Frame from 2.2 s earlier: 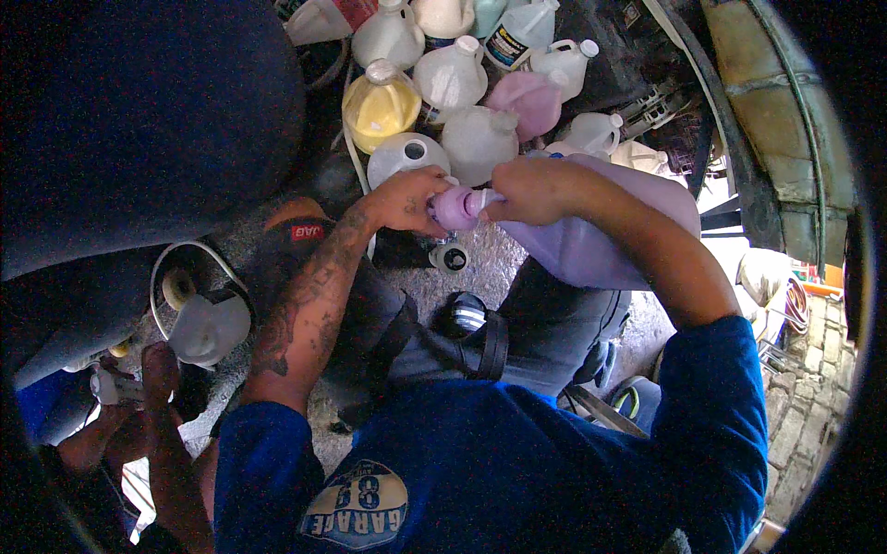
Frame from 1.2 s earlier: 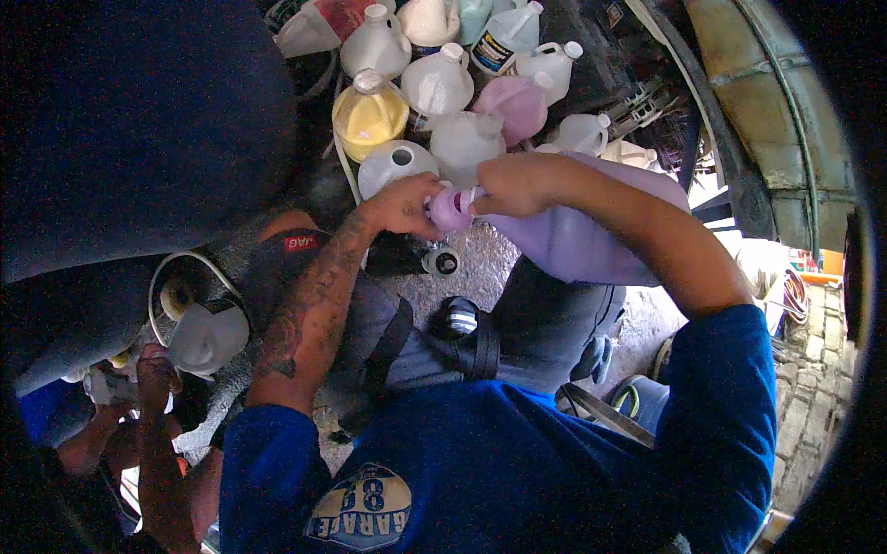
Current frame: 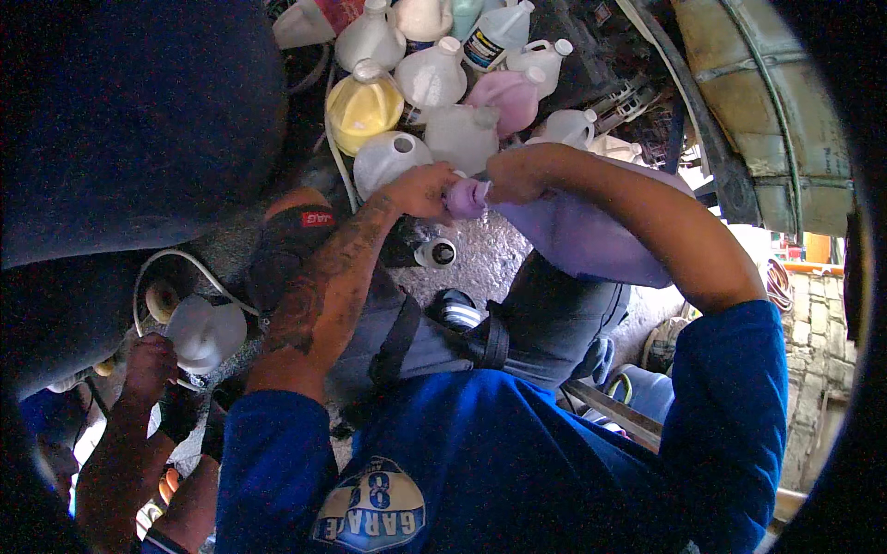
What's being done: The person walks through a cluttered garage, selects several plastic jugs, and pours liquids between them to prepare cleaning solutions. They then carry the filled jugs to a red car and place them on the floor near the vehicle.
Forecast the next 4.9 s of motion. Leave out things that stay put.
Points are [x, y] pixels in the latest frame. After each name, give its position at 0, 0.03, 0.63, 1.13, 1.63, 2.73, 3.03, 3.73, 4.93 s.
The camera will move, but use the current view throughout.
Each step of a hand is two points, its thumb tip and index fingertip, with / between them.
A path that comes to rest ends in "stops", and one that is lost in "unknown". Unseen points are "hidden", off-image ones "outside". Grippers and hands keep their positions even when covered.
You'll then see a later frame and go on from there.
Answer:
large jug of purple liquid: [593, 233] [593, 234] [587, 229] [593, 222] [590, 206] [399, 70] [285, 166] [314, 203] [314, 203]
purple MTX squeeze bottle: [463, 199] [462, 200] [458, 198] [456, 193] [459, 191] [456, 287] [441, 286] [367, 154] [421, 75]
white jug cap: hidden hidden hidden hidden [461, 155] hidden hidden hidden [263, 168]
left hand: [446, 226]/[465, 190] [445, 226]/[464, 191] [443, 224]/[463, 189] [439, 221]/[455, 184] [450, 225]/[472, 178] [445, 314]/[451, 264] [433, 317]/[437, 265] [402, 193]/[374, 141] [263, 197]/[258, 168]
right hand: [491, 202]/[520, 194] [490, 203]/[519, 196] [483, 199]/[505, 190] [497, 195]/[515, 185] [524, 200]/[543, 187] outside [269, 129]/[281, 140] [405, 88]/[368, 63] [426, 110]/[412, 67]

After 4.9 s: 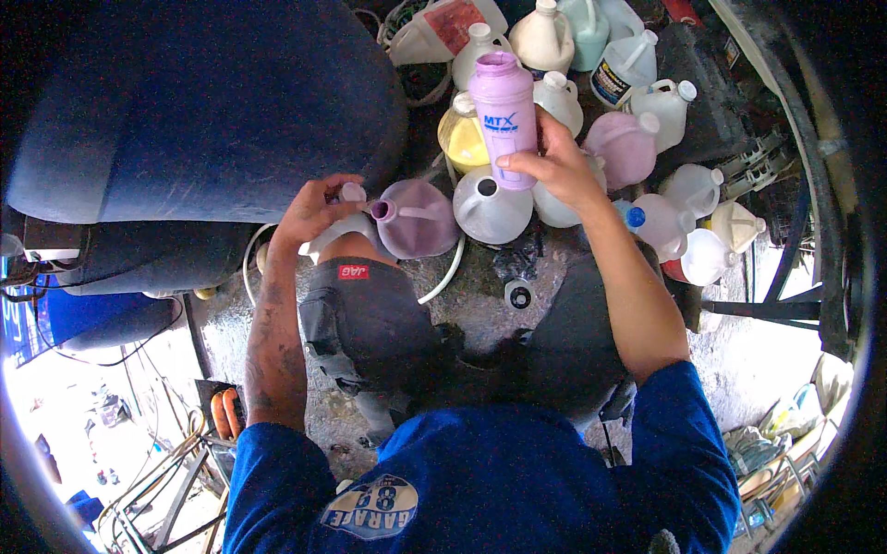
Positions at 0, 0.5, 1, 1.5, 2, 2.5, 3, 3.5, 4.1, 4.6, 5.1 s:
purple MTX squeeze bottle: [506, 122] [508, 123] [499, 139] [479, 141] [485, 168] [472, 195] [443, 190] [458, 197] [489, 172] [592, 127] [538, 117]
black cap with purple nozzle: hidden hidden [387, 141] [420, 96] [427, 100] [399, 112] [367, 100] [410, 111] [460, 99] [595, 46] [560, 42]
white jug cap: [352, 193] [368, 200] [385, 209] stops
left hand: [360, 209]/[363, 182] [391, 221]/[378, 199] [358, 109]/[382, 115] [456, 98]/[397, 51] [455, 108]/[427, 57] [447, 105]/[449, 60] [409, 89]/[413, 38] [459, 108]/[452, 71] [439, 84]/[457, 85] [510, 203]/[507, 225] [475, 309]/[506, 269]
right hand: [504, 162]/[502, 112] [505, 163]/[506, 110] [500, 184]/[497, 121] [488, 185]/[492, 121] [504, 196]/[476, 153] [479, 195]/[458, 201] [454, 236]/[447, 173] [455, 237]/[441, 193] [484, 212]/[471, 177] [634, 116]/[557, 115] [520, 131]/[518, 114]

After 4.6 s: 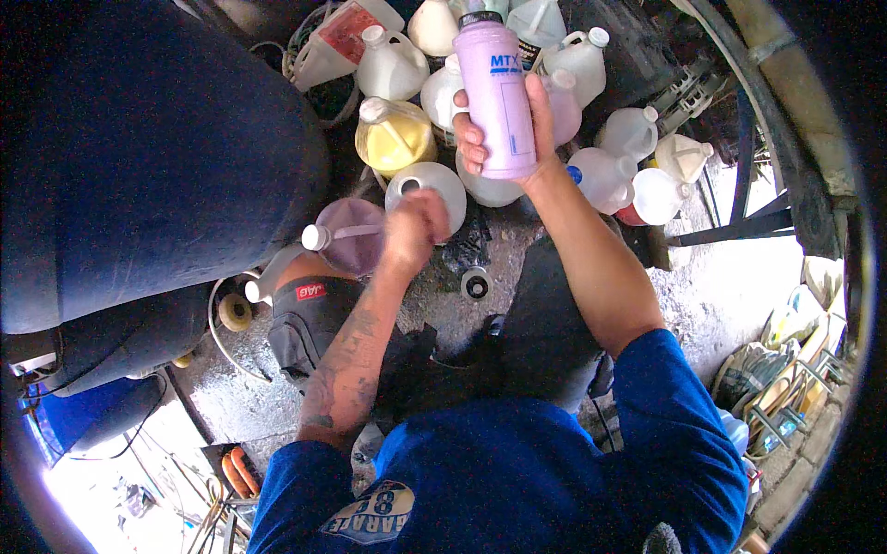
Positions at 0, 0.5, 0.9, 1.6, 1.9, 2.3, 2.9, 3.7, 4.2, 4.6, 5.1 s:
purple MTX squeeze bottle: [496, 100] [442, 105] [436, 106] hidden hidden hidden hidden [73, 478] [85, 486] [83, 480] [71, 466]
black cap with purple nozzle: [480, 17] [445, 24] [420, 30] hidden hidden hidden hidden hidden [81, 483] [80, 477] [70, 466]
white squeeze bottle with black nozzle cap: [475, 284] [475, 284] [486, 277] hidden hidden hidden hidden outside [161, 542] [123, 521] hidden
left hand: [437, 198]/[439, 221] [438, 309]/[458, 262] [481, 297]/[484, 262] unknown
right hand: [538, 76]/[456, 98] [425, 124]/[424, 108] [429, 100]/[410, 106] unknown

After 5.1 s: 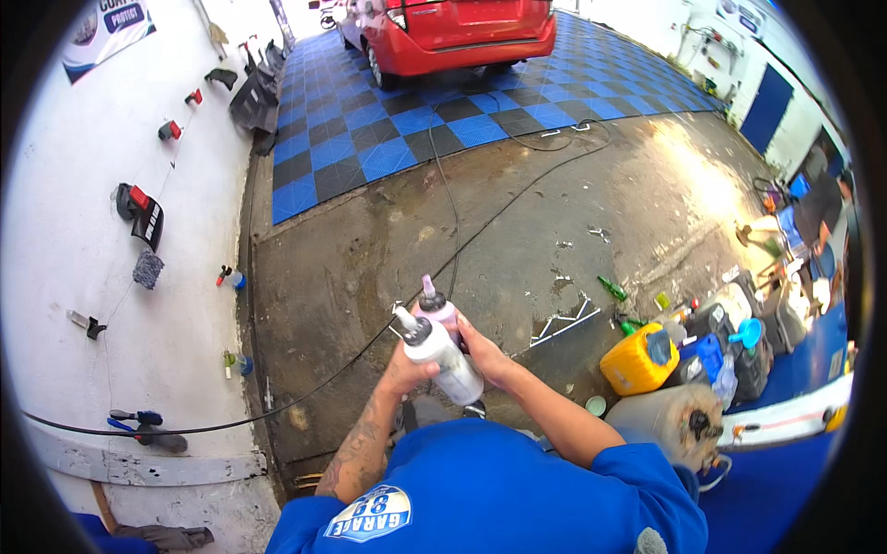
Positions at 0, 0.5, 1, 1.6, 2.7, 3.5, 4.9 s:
purple MTX squeeze bottle: [441, 324] [466, 167] [511, 139] [539, 122] hidden [742, 155] [842, 296]
black cap with purple nozzle: [431, 298] [464, 149] hidden hidden hidden hidden [844, 298]
white squeeze bottle with black nozzle cap: [443, 360] [455, 177] [454, 156] [541, 112] hidden [746, 155] [840, 292]
left hand: [433, 371]/[439, 311] [427, 153]/[443, 157] [458, 137]/[455, 146] [543, 100]/[536, 110] unknown
right hand: [458, 319]/[441, 310] [566, 289]/[566, 298] [604, 342]/[596, 350] [654, 225]/[650, 231] [725, 211]/[723, 213] [768, 226]/[766, 229] [817, 326]/[814, 327]

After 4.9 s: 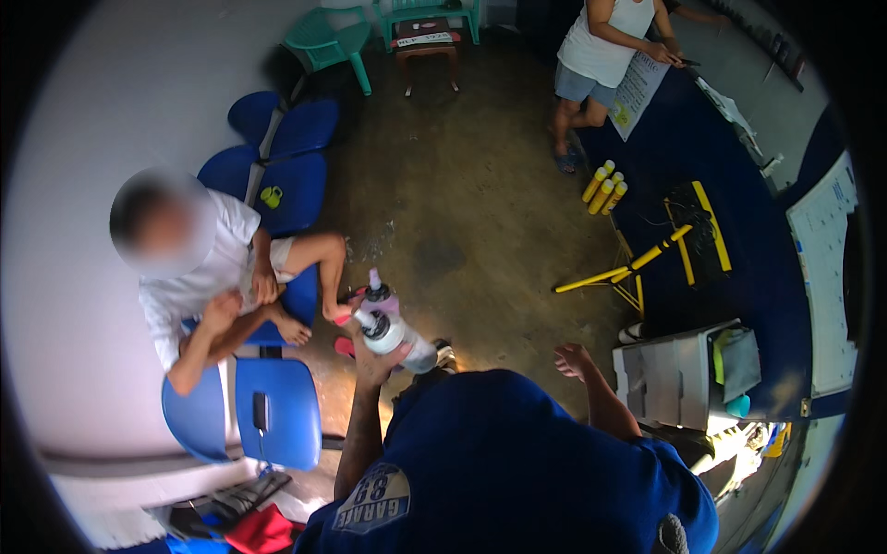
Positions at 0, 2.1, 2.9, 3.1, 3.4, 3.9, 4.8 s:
purple MTX squeeze bottle: [384, 307] [395, 61] [458, 46] [474, 50] [493, 58] [568, 101] [609, 356]
black cap with purple nozzle: [376, 289] hidden hidden hidden [507, 67] [593, 118] hidden
white squeeze bottle with black nozzle cap: [401, 343] [388, 70] [458, 52] [473, 56] [492, 63] [572, 110] [599, 379]
black plastic chair: [284, 69] [301, 80] [325, 73] [332, 76] [332, 79] [369, 73] [436, 132]
left hand: [407, 347]/[374, 301] [384, 68]/[397, 74] [455, 51]/[471, 58] [471, 54]/[484, 64] [494, 60]/[505, 71] [577, 106]/[588, 123] [604, 390]/[610, 414]
right hand: [557, 348]/[557, 353] [270, 72]/[261, 73] [308, 44]/[305, 46] [319, 43]/[316, 45] [324, 47]/[323, 47] [355, 35]/[351, 35] [429, 76]/[413, 75]

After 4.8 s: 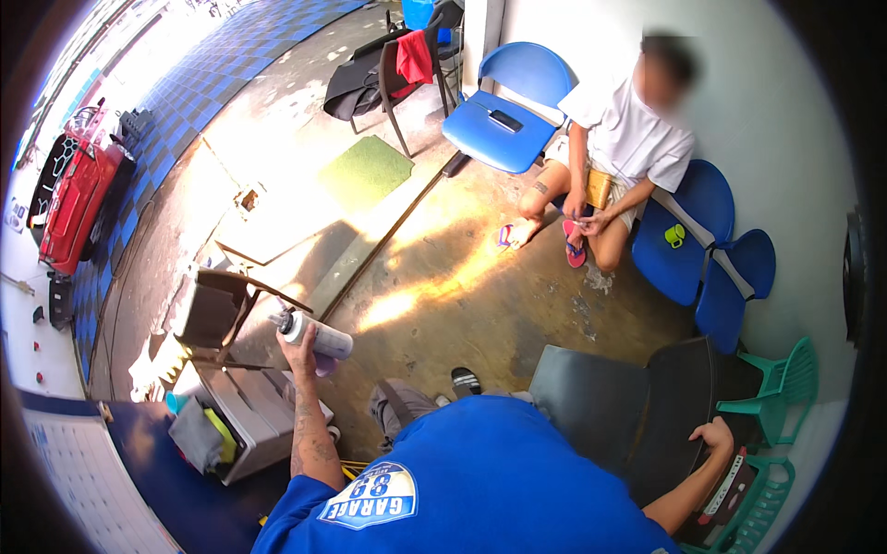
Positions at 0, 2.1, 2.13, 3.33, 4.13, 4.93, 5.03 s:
purple MTX squeeze bottle: [323, 363] [157, 129] [156, 131] [155, 110] [142, 100] [146, 93] [141, 92]
white squeeze bottle with black nozzle cap: [317, 337] [155, 123] [153, 125] [151, 111] [139, 101] [143, 94] [139, 93]
black plastic chair: [638, 413] [246, 90] [244, 85] [202, 41] [190, 42] [180, 41] [177, 43]
left hand: [306, 327]/[287, 318] [154, 119]/[150, 126] [152, 120]/[148, 127] [148, 109]/[146, 117] [137, 98]/[133, 105] [141, 93]/[139, 99] [138, 91]/[134, 97]
right hand: [693, 438]/[704, 423] [247, 65]/[258, 62] [245, 63]/[255, 62] [209, 26]/[212, 23] [194, 30]/[196, 28] [182, 31]/[184, 29] [181, 33]/[183, 30]

